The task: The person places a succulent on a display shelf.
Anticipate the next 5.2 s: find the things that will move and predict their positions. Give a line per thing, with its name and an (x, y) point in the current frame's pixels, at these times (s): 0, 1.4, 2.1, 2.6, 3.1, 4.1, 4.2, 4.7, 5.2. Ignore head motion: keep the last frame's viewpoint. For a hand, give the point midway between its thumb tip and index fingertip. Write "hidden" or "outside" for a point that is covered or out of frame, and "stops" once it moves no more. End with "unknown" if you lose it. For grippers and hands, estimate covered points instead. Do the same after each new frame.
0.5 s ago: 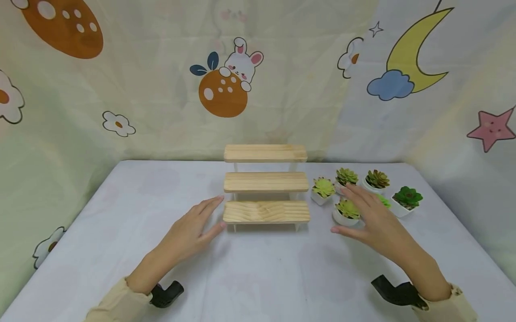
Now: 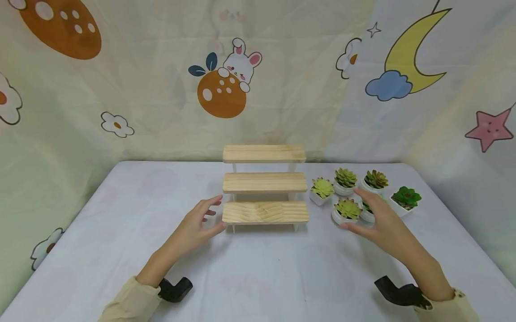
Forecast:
yellow-green succulent in round white pot: (346, 212) (346, 212) (343, 213) (340, 211) (339, 213) (283, 194) (278, 198) (261, 205) (259, 205)
right hand: (352, 207) (351, 209) (350, 210) (346, 211) (345, 213) (285, 197) (280, 200) (262, 206) (265, 206)

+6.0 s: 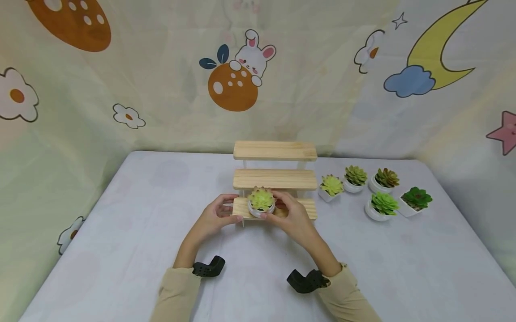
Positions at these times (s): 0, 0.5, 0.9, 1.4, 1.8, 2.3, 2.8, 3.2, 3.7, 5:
bright green succulent in round white pot: (381, 207) (381, 207) (381, 207) (381, 207) (381, 207) (381, 207) (382, 206) (383, 206) (383, 207) (383, 194)
right hand: (267, 204) (269, 204) (290, 199) (350, 186) (392, 189) (394, 197) (389, 202) (387, 206) (380, 211) (386, 198)

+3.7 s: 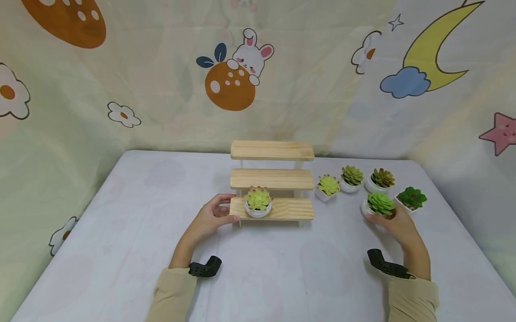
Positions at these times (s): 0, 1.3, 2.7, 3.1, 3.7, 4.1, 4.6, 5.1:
bright green succulent in round white pot: (379, 207) (379, 194) (327, 191) (313, 195) (297, 202) (294, 203) stops
right hand: (376, 210) (382, 198) (328, 196) (314, 199) (300, 206) (294, 209) stops

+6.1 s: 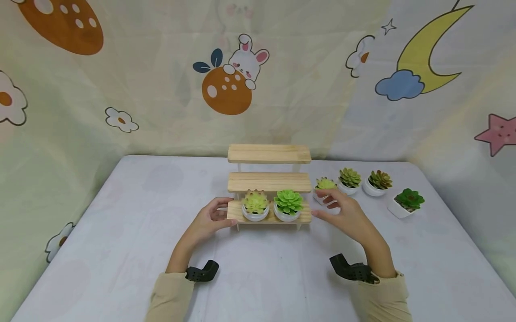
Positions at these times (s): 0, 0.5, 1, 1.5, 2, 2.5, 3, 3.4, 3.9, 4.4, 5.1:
yellow-green succulent in square white pot: (326, 189) (326, 189) (326, 189) (326, 189) (326, 190) (325, 190) (326, 187) (326, 177) (326, 167) (293, 173) (279, 174)
right hand: (317, 202) (338, 192) (338, 194) (335, 195) (333, 193) (333, 190) (333, 188) (334, 178) (330, 171) (300, 174) (290, 178)

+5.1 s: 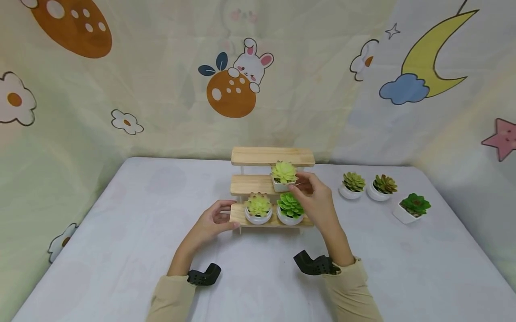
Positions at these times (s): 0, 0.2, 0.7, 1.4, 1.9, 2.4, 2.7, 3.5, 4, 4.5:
yellow-green succulent in square white pot: (283, 176) (279, 177) (267, 177) (267, 177) (258, 177) stops
right hand: (294, 181) (290, 181) (279, 184) (277, 183) (270, 182) (269, 186) (279, 181) (381, 177) (425, 187) (426, 205)

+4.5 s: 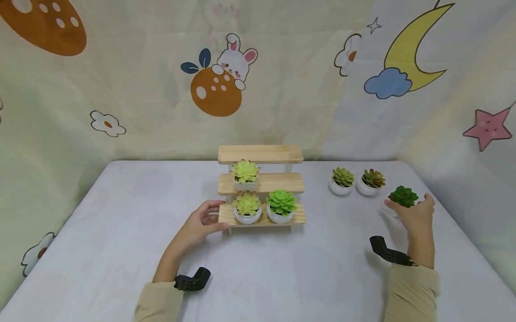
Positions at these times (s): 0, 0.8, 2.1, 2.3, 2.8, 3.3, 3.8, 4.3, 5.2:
dark green succulent in square white pot: (401, 200) (398, 200) (385, 164) (374, 162) (344, 160) (313, 166) (297, 172) (292, 172) (280, 172)
right hand: (413, 197) (407, 204) (392, 167) (381, 164) (351, 163) (320, 169) (305, 176) (300, 174) (289, 172)

